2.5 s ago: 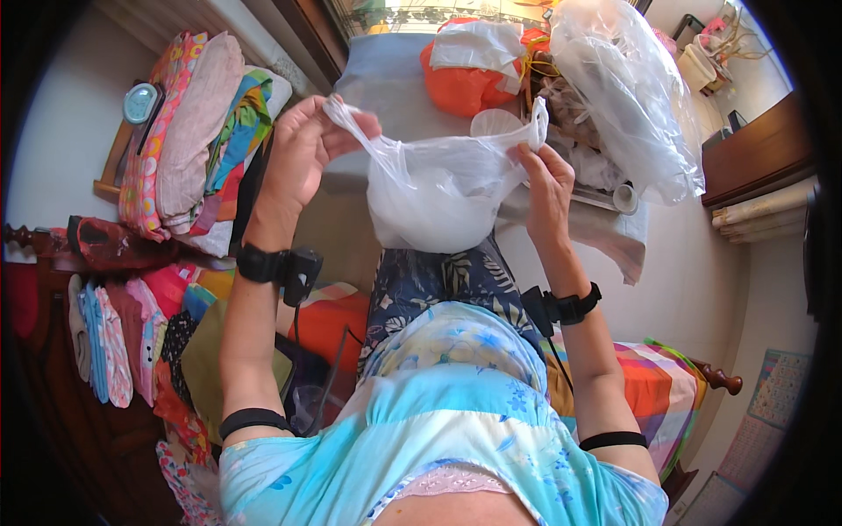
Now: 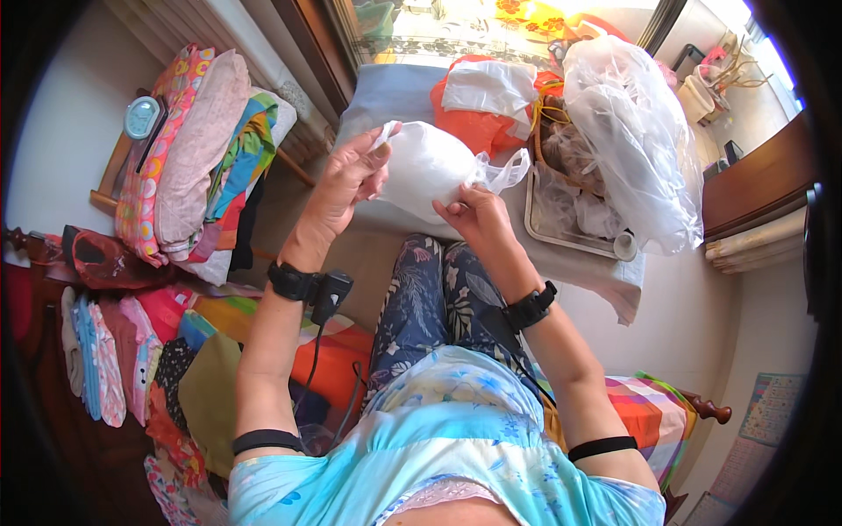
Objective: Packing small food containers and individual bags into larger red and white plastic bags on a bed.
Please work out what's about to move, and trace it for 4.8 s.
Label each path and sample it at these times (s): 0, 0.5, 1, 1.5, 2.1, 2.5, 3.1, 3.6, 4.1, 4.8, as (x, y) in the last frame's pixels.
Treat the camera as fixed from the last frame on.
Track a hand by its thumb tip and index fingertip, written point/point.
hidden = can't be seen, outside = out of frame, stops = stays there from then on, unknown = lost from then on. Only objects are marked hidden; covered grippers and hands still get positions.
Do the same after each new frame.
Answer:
small white plastic carrier bag: (432, 168) (438, 163) (435, 171) (436, 169) (450, 261) (438, 313) (451, 292) (462, 291) (459, 296) (444, 293)
left hand: (388, 143)/(400, 130) (417, 159)/(415, 128) (404, 155)/(402, 121) (391, 150)/(393, 120) (365, 238)/(362, 240) (385, 328)/(383, 311) (439, 314)/(437, 263) (434, 314)/(431, 299) (445, 321)/(447, 296) (406, 322)/(400, 281)
right hand: (459, 186)/(458, 187) (447, 184)/(444, 184) (478, 172)/(490, 165) (518, 161)/(517, 173) (536, 160)/(527, 176) (518, 293)/(510, 302) (503, 296)/(492, 295) (532, 255)/(527, 253) (522, 280)/(503, 284) (492, 268)/(505, 241)

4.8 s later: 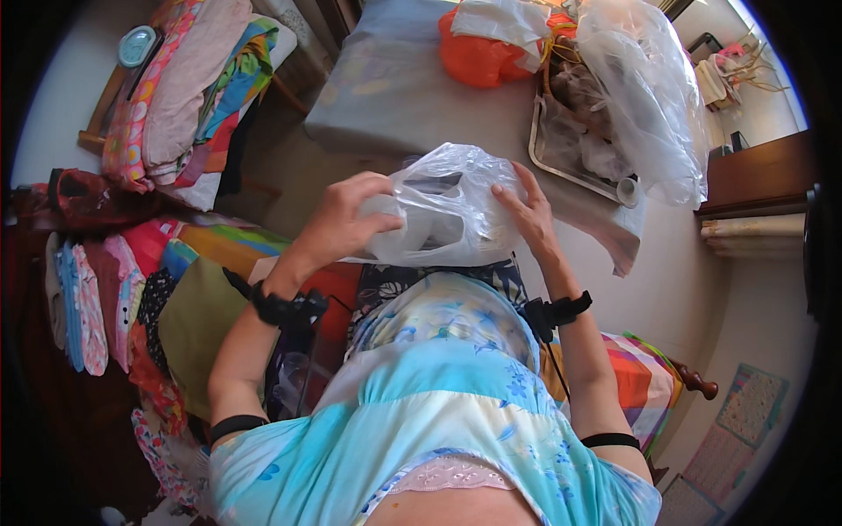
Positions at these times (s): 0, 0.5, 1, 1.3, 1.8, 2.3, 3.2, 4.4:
small white plastic carrier bag: (445, 208) (437, 213) (425, 216) (435, 214) (436, 217) (435, 216) (409, 239) (428, 260)
left hand: (403, 233)/(399, 190) (373, 214)/(364, 218) (370, 196)/(362, 191) (382, 198)/(375, 200) (382, 238)/(402, 196) (389, 246)/(404, 216) (345, 205)/(358, 180) (400, 219)/(401, 229)
right hand: (496, 187)/(509, 165) (489, 196)/(511, 171) (484, 217)/(501, 185) (484, 223)/(502, 188) (482, 229)/(499, 190) (483, 230)/(498, 190) (456, 162)/(450, 186) (390, 175)/(397, 184)

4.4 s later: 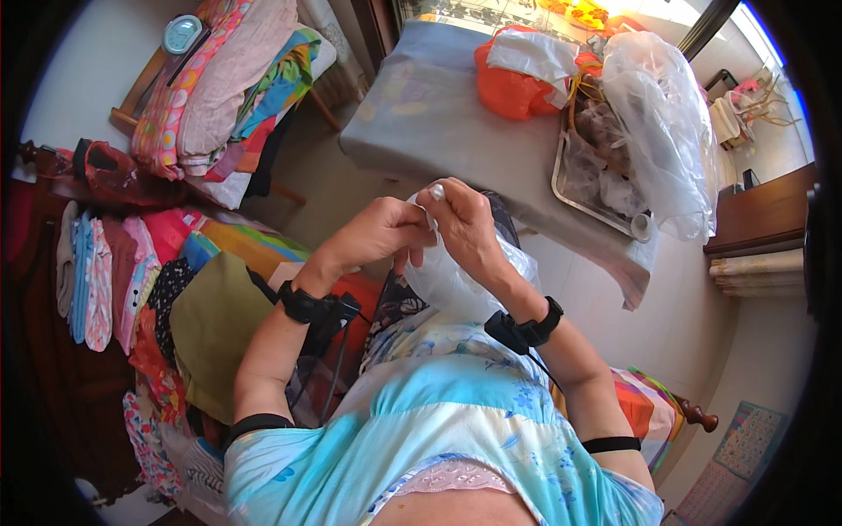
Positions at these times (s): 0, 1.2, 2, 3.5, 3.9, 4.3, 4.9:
left hand: (432, 235)/(431, 246) (440, 195)/(446, 192) (414, 160)/(421, 169) (420, 169)/(420, 194) (400, 162)/(391, 191) (454, 182)/(442, 209) (418, 230)/(412, 227)
right hand: (427, 193)/(431, 203) (455, 212)/(455, 205) (469, 244)/(468, 243) (433, 221)/(428, 226) (432, 231)/(427, 233) (423, 223)/(426, 228) (434, 213)/(431, 225)

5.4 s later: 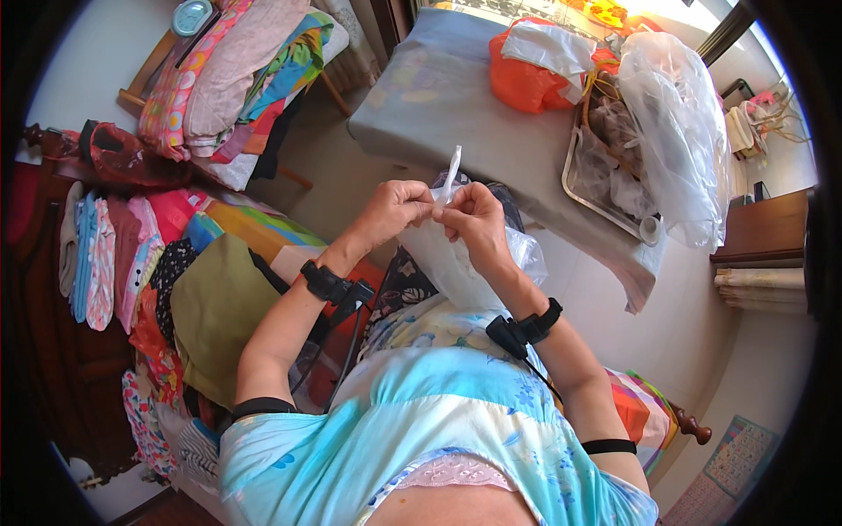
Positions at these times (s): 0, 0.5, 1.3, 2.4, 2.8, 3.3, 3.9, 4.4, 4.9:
small white plastic carrier bag: (457, 263) (453, 267) (457, 263) (450, 261) (458, 252) (475, 228) (444, 14) (459, 25) (455, 24)
left hand: (435, 209)/(430, 213) (432, 206)/(427, 212) (430, 205)/(427, 211) (415, 198)/(410, 201) (412, 215)/(419, 178) (406, 223)/(421, 182) (408, 42)/(400, 39) (444, 49)/(439, 57) (425, 63)/(410, 56)
right hand: (438, 208)/(451, 208) (443, 209)/(441, 200) (438, 216)/(442, 214) (450, 224)/(451, 208) (450, 230)/(450, 214) (539, 206)/(541, 203) (541, 235)/(542, 235) (543, 238)/(544, 239) (670, 220)/(693, 223)

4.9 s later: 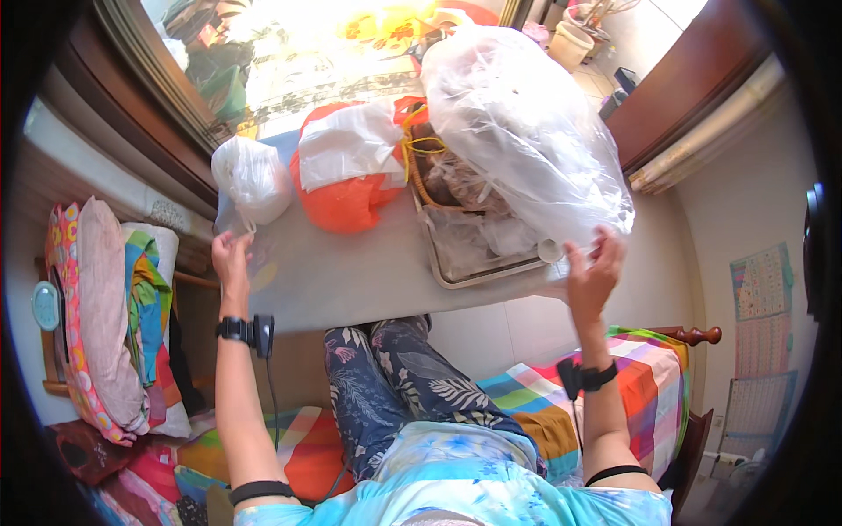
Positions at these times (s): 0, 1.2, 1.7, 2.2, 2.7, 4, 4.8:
large clear plastic bag: (526, 138) (419, 201) (333, 316) (330, 286) (323, 287) (316, 280) (316, 280)
left hand: (247, 235)/(232, 232) (259, 301)/(155, 243) (221, 308)/(188, 279) (247, 270)/(228, 233) (341, 335)/(328, 297) (340, 323)/(334, 287) (311, 352)/(306, 328)
right hand: (567, 245)/(594, 231) (724, 229)/(696, 92) (459, 224)/(453, 194) (360, 311)/(349, 270) (352, 205)/(372, 173) (372, 168)/(380, 135) (374, 130)/(377, 124)

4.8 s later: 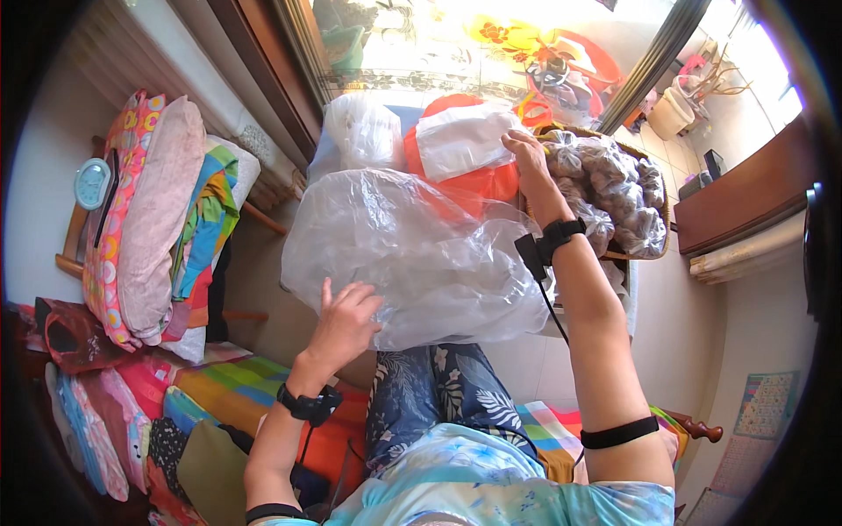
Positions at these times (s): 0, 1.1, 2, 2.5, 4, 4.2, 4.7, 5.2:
bundle of flat white bags with yellow string: (467, 141) (491, 397) (474, 432) (427, 365) (459, 373) (451, 369) (454, 392) (468, 365)
left hand: (376, 327)/(380, 303) (465, 415)/(464, 397) (460, 413)/(463, 398) (435, 360)/(440, 349) (434, 381)/(459, 334) (431, 369)/(448, 327) (470, 423)/(487, 339) (483, 364)/(481, 335)
right hand: (501, 137)/(501, 132) (581, 363)/(571, 321) (487, 415)/(477, 392) (490, 415)/(502, 389) (493, 372)/(471, 363) (493, 359)/(468, 357) (471, 373)/(446, 380) (463, 403)/(485, 338)

